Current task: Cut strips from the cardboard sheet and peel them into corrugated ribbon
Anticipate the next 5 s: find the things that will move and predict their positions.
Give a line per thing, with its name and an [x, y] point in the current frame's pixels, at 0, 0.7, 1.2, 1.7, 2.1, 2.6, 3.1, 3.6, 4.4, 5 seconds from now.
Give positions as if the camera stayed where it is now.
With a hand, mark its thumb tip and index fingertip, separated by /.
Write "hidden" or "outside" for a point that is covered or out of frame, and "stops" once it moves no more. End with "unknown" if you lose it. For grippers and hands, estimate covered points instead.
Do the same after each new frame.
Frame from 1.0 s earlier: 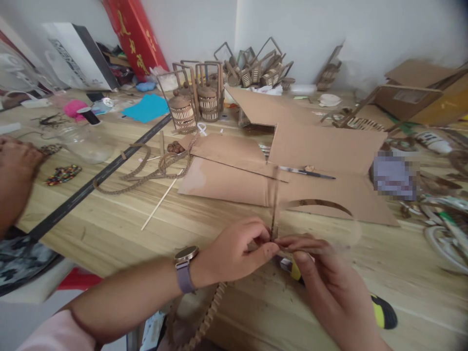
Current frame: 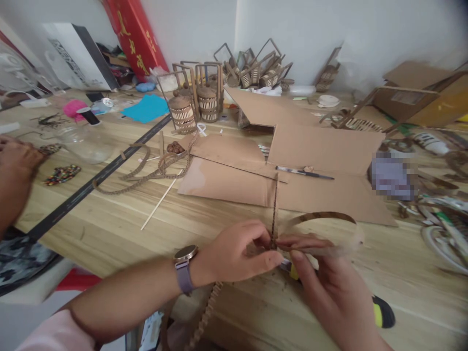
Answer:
corrugated cardboard ribbon: [211, 304] [217, 306] [219, 306] [216, 305] [212, 305] [211, 305] [205, 306] [201, 306] stops
smooth brown paper liner strip: [344, 217] [316, 223] [335, 215] [327, 219] [337, 213] [322, 215] [334, 215] [327, 219] [330, 215] [353, 217]
left hand: [283, 256]/[266, 256] [268, 243]/[267, 257] [270, 249]/[276, 257] [273, 248]/[273, 261] [275, 255]/[272, 265] [274, 244]/[275, 255] [276, 249]/[273, 256] [275, 246]/[274, 258] [277, 246]/[281, 248] [278, 251]/[276, 261]
right hand: [294, 249]/[289, 251] [282, 254]/[273, 248] [295, 246]/[285, 237] [286, 248]/[282, 245] [296, 245]/[287, 235] [287, 251]/[280, 246] [292, 251]/[281, 238] [286, 252]/[281, 249] [284, 252]/[281, 250] [301, 247]/[292, 235]

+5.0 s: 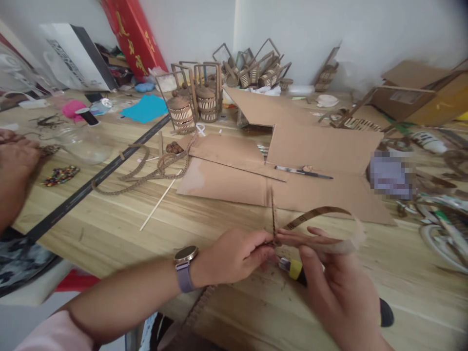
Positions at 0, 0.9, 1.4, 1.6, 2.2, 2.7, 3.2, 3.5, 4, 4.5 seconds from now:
corrugated cardboard ribbon: [199, 305] [194, 305] [202, 303] [202, 303] [206, 303] [219, 303] [222, 304] stops
smooth brown paper liner strip: [351, 216] [354, 220] [348, 223] [345, 223] [356, 217] [331, 209] [349, 215] [332, 214] [354, 207] [334, 206]
right hand: [300, 247]/[291, 235] [290, 249]/[285, 248] [286, 253]/[280, 248] [279, 250]/[276, 246] [296, 247]/[286, 239] [284, 252]/[281, 246] [289, 253]/[281, 248] [280, 251]/[279, 247] [299, 252]/[286, 241] [280, 256]/[279, 247]

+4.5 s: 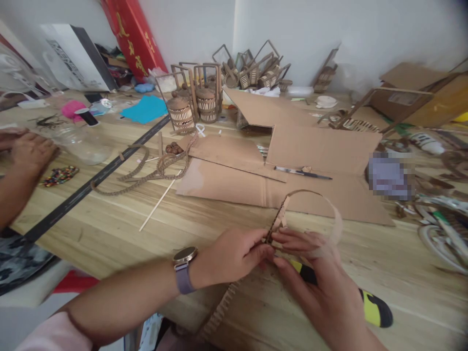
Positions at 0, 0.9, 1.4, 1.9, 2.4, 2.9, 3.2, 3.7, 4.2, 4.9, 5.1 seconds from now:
corrugated cardboard ribbon: [223, 304] [225, 304] [222, 304] [221, 305] [218, 304] [213, 304] [220, 304] [213, 302] [215, 302] [211, 302] [207, 303]
smooth brown paper liner strip: [333, 207] [339, 203] [309, 216] [329, 198] [315, 203] [320, 200] [326, 201] [322, 211] [319, 203] [315, 200] [309, 197]
left hand: [275, 246]/[272, 254] [280, 253]/[270, 263] [273, 246]/[271, 255] [273, 254]/[280, 261] [275, 247]/[268, 259] [273, 253]/[275, 263] [280, 254]/[276, 254] [274, 248]/[271, 262] [278, 250]/[276, 256] stops
right hand: [279, 256]/[278, 248] [295, 250]/[288, 247] [281, 251]/[278, 245] [300, 244]/[294, 235] [278, 253]/[277, 248] [292, 251]/[284, 243] [294, 251]/[284, 246] [286, 254]/[280, 247] [286, 255]/[278, 251] [295, 250]/[286, 243] [291, 250]/[285, 246]

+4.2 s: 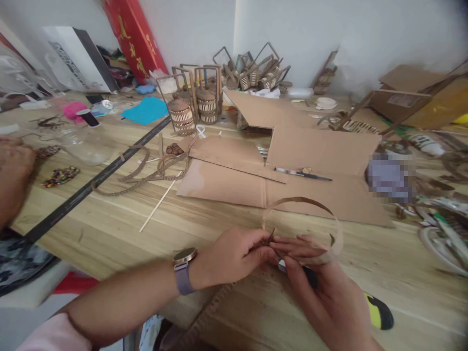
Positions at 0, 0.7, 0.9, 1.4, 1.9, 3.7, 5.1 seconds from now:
corrugated cardboard ribbon: [214, 303] [210, 303] [207, 304] [206, 305] [204, 300] [167, 184] [167, 184]
smooth brown paper liner strip: [318, 204] [314, 201] [308, 199] [313, 201] [307, 210] [328, 237] outside
left hand: [278, 251]/[276, 257] [273, 251]/[274, 262] [273, 248]/[275, 259] [278, 258]/[279, 272] [283, 256]/[268, 253] [254, 231]/[259, 187] [276, 249]/[279, 253]
right hand: [286, 256]/[277, 252] [294, 251]/[285, 245] [290, 252]/[284, 247] [313, 231]/[313, 240] [285, 242]/[283, 248] [338, 249]/[341, 263] outside

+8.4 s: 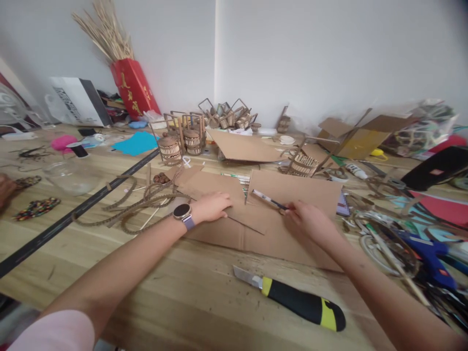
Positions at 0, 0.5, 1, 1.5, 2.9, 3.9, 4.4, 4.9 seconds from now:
black and clear pen: [269, 201] [228, 197] [226, 201] stops
thin dark straightedge strip: [241, 223] [269, 244] [288, 248] [308, 256] [293, 255] stops
left hand: [225, 216]/[229, 208] [247, 237]/[247, 227] [277, 248]/[272, 238] [298, 262]/[295, 253] [248, 244]/[255, 241] [250, 247]/[257, 241] [250, 246]/[256, 241] [248, 237]/[256, 242]
right hand: [287, 210]/[286, 212] [241, 198]/[242, 193] [333, 242]/[325, 240] [350, 261]/[335, 251] [359, 267]/[343, 254] stops

